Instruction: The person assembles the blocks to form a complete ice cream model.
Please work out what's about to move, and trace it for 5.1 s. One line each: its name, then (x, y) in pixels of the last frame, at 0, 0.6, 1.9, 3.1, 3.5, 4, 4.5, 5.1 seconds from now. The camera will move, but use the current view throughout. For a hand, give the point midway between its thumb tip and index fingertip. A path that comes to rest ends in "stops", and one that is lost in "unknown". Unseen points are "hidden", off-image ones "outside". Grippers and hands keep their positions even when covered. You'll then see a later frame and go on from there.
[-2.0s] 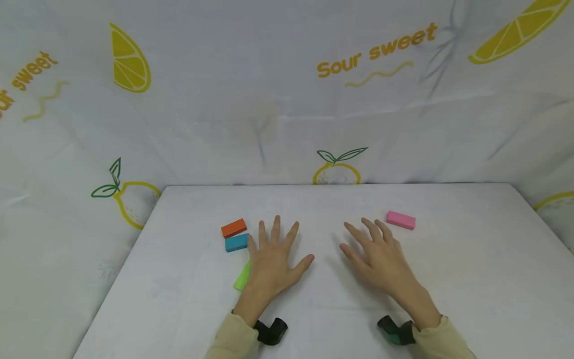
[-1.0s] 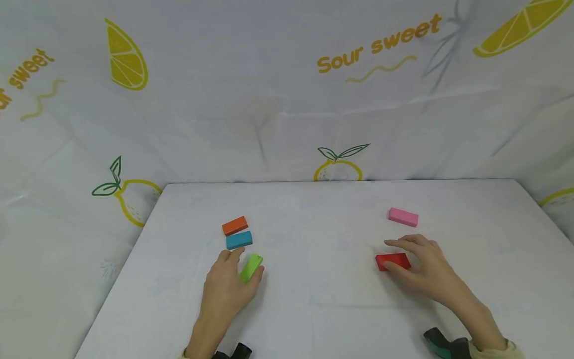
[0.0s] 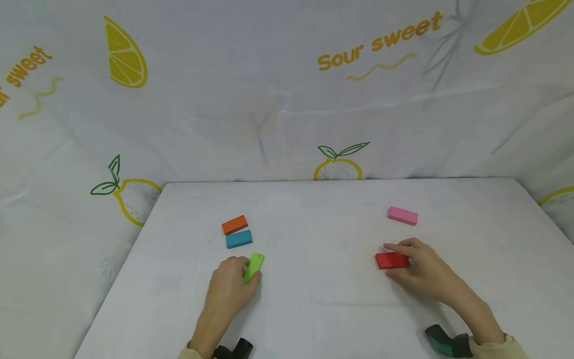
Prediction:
long green block: (252, 269) (267, 271) (296, 274) (313, 280) stops
red block: (392, 260) (388, 259) (355, 255) (325, 251) (319, 252) (317, 254) stops
left hand: (260, 273) (275, 273) (306, 284) (323, 292) (324, 290) stops
right hand: (393, 264) (390, 265) (364, 260) (335, 254) (329, 254) stops

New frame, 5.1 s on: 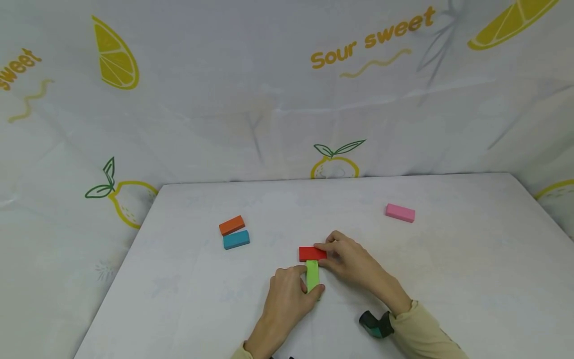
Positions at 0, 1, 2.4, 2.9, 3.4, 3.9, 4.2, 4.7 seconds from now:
pink block: (400, 212) (400, 212) (393, 214) (384, 217) (369, 223) (355, 231) (349, 235) (341, 238)
right hand: (325, 257) (375, 221) (401, 217) (390, 220) (374, 226) (362, 234) (356, 237) (347, 241)

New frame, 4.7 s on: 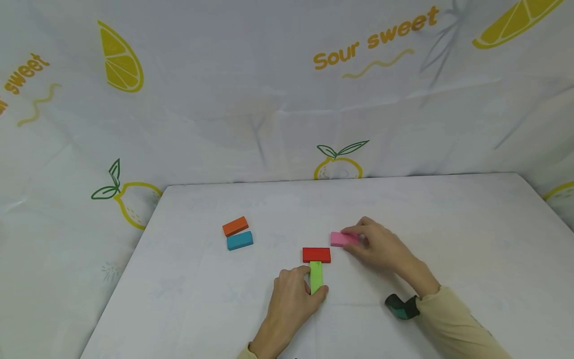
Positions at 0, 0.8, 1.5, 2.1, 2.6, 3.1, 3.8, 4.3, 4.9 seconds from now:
pink block: (344, 239) (337, 242) (335, 242) (331, 242) (326, 241) (325, 241) (322, 241) stops
right hand: (351, 242) (343, 246) (350, 246) (346, 246) (340, 245) (343, 245) (339, 244) stops

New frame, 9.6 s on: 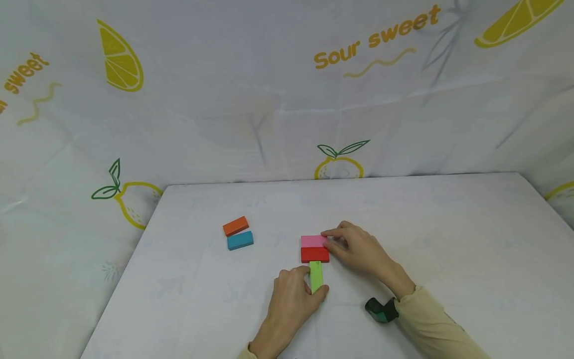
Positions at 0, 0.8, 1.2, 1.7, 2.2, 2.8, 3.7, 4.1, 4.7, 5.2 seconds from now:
blue block: (240, 240) (240, 240) (240, 240) (240, 240) (240, 240) (240, 240) (240, 239) (240, 238) (248, 235) (258, 234)
left hand: (326, 285) (326, 285) (326, 285) (326, 282) (305, 269) (265, 253) (237, 244) (240, 243) (251, 240) (261, 236)

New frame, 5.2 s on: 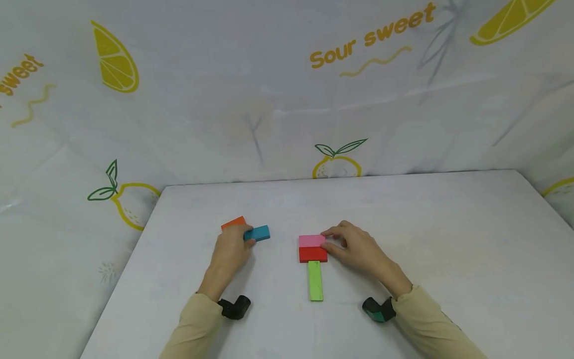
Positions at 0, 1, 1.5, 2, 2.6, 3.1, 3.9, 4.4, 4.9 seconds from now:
blue block: (257, 234) (275, 231) (283, 231) (288, 231) (289, 231) (289, 231) (292, 230) stops
left hand: (259, 237) (278, 233) (286, 232) (290, 232) (292, 232) (292, 233) (295, 232) stops

